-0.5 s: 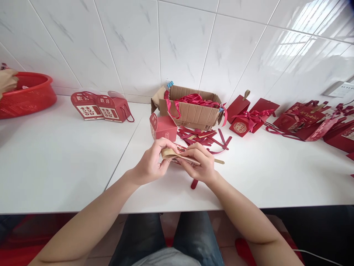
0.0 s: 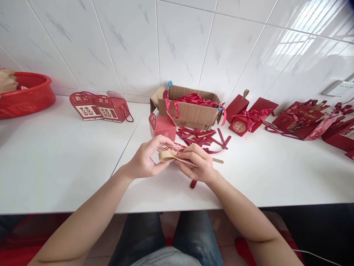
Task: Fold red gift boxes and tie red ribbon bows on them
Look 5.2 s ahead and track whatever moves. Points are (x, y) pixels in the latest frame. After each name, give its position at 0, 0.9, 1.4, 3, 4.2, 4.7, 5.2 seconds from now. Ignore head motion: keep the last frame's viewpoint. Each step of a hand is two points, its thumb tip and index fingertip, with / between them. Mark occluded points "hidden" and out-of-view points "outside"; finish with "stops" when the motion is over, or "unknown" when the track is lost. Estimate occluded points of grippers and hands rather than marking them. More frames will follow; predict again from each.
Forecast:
red gift box with cream top and gold handle: (177, 155) (182, 158) (189, 162) (255, 133) stops
small red gift box with rounded flaps: (164, 126) (164, 126) (164, 126) (162, 127) (160, 129) (163, 132) (165, 135)
left hand: (173, 159)/(176, 148) (169, 164)/(175, 152) (189, 155)/(189, 155) (163, 138)/(151, 119) (163, 138)/(152, 125) (164, 142)/(156, 127) (166, 145)/(158, 130)
right hand: (180, 162)/(178, 157) (181, 159)/(176, 156) (183, 155)/(182, 153) (250, 132)/(265, 131) (221, 114)/(226, 111) unknown

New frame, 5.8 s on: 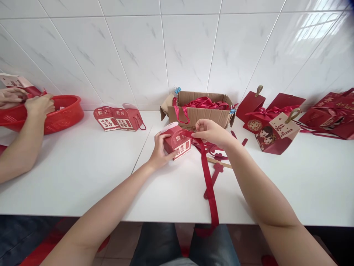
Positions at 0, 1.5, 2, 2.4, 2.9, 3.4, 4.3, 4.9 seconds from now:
small red gift box with rounded flaps: (178, 143) (180, 147) (183, 145) (182, 147) (182, 148) (183, 150) (186, 150) (190, 155)
long red satin ribbon: (209, 181) (204, 176) (188, 145) (192, 150) (193, 151) (191, 155) (191, 159) (196, 142)
left hand: (179, 151)/(170, 137) (183, 158)/(177, 140) (183, 160)/(177, 137) (185, 163)/(177, 132) (186, 164)/(178, 133) (186, 166)/(180, 135) (185, 168)/(181, 136) (174, 151)/(177, 135)
right hand: (193, 138)/(200, 131) (185, 141)/(184, 138) (259, 109)/(250, 101) (186, 129)/(183, 133) (185, 131)/(183, 131) (184, 132)/(186, 126) (183, 130)/(184, 133) (265, 85)/(265, 89)

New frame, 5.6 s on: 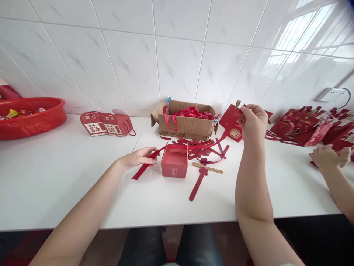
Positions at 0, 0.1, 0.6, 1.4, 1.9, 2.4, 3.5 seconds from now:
long red satin ribbon: (185, 149) (185, 148) (185, 148) (178, 142) (176, 143) (178, 140) (179, 116)
left hand: (157, 161)/(160, 156) (152, 159)/(150, 153) (129, 138)/(128, 134) (169, 80)/(168, 81) (169, 78)/(171, 79) (178, 80)/(181, 80) (187, 84)/(185, 87)
right hand: (243, 107)/(246, 109) (246, 107)/(250, 106) (253, 103)/(254, 101) (212, 91)/(217, 84) (191, 83)/(196, 72) (192, 82)/(196, 72) (183, 99)/(181, 101)

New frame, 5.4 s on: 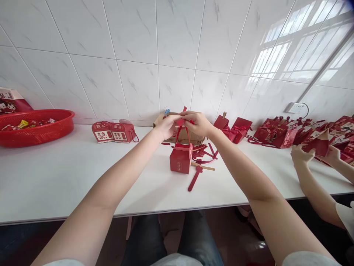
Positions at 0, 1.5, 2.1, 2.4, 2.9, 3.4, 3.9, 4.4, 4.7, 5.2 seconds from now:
long red satin ribbon: (182, 126) (179, 149) stops
right hand: (186, 122)/(180, 127) (208, 150)/(207, 157) (208, 153)/(205, 157) (214, 137)/(214, 133) (182, 150)/(180, 147) (182, 151)/(181, 149) (185, 150)/(191, 157) (186, 148)/(194, 155) (182, 151)/(186, 154) (182, 152)/(185, 154)

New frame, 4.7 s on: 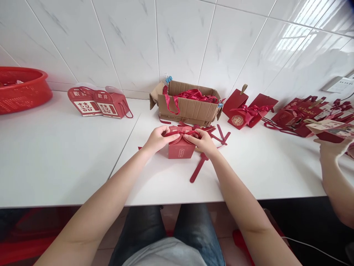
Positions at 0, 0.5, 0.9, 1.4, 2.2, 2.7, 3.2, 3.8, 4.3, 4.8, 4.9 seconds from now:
left hand: (180, 135)/(165, 137) (180, 137)/(165, 136) (181, 136)/(166, 137) (181, 137)/(168, 138) (176, 130)/(167, 137) (181, 135)/(168, 137) (181, 136)/(169, 137) (178, 133)/(165, 138) (175, 132)/(163, 138) (177, 135)/(163, 138) (177, 135)/(162, 138)
right hand: (184, 136)/(190, 139) (185, 136)/(188, 138) (182, 138)/(192, 137) (183, 138)/(195, 139) (193, 129)/(201, 138) (181, 141)/(192, 139) (187, 136)/(194, 139) (186, 138)/(190, 138) (193, 128)/(198, 139) (200, 129)/(202, 143) (199, 130)/(201, 146)

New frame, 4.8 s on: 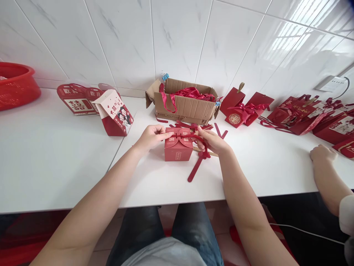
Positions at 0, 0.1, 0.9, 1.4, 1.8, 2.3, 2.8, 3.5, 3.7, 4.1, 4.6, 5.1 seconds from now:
small red gift box with rounded flaps: (179, 145) (179, 145) (179, 147) (179, 148) (180, 152) (181, 153) (181, 153) (181, 153) (180, 153) (180, 154) (181, 156) (178, 151)
long red satin ribbon: (180, 135) (181, 135) (183, 139) (185, 141) (190, 137) (190, 136) (190, 135) (187, 134) (186, 136) (187, 139) (186, 132) (180, 130)
left hand: (174, 134)/(159, 137) (174, 134)/(159, 137) (176, 136)/(160, 139) (176, 136)/(160, 139) (178, 137)/(170, 137) (194, 128)/(188, 130) (195, 125)/(189, 130) (190, 120)/(185, 127) (183, 138)/(176, 135) (178, 141)/(168, 142) (197, 124)/(193, 124) (176, 127)/(169, 134)
right hand: (197, 127)/(199, 141) (196, 129)/(199, 144) (197, 145)/(198, 146) (199, 149)/(196, 149) (195, 136)/(186, 134) (195, 132)/(190, 135) (192, 136)/(186, 136) (190, 135)/(191, 141) (190, 137)/(188, 142) (189, 139)/(186, 143) (184, 142)/(185, 149) (180, 135)/(179, 139)

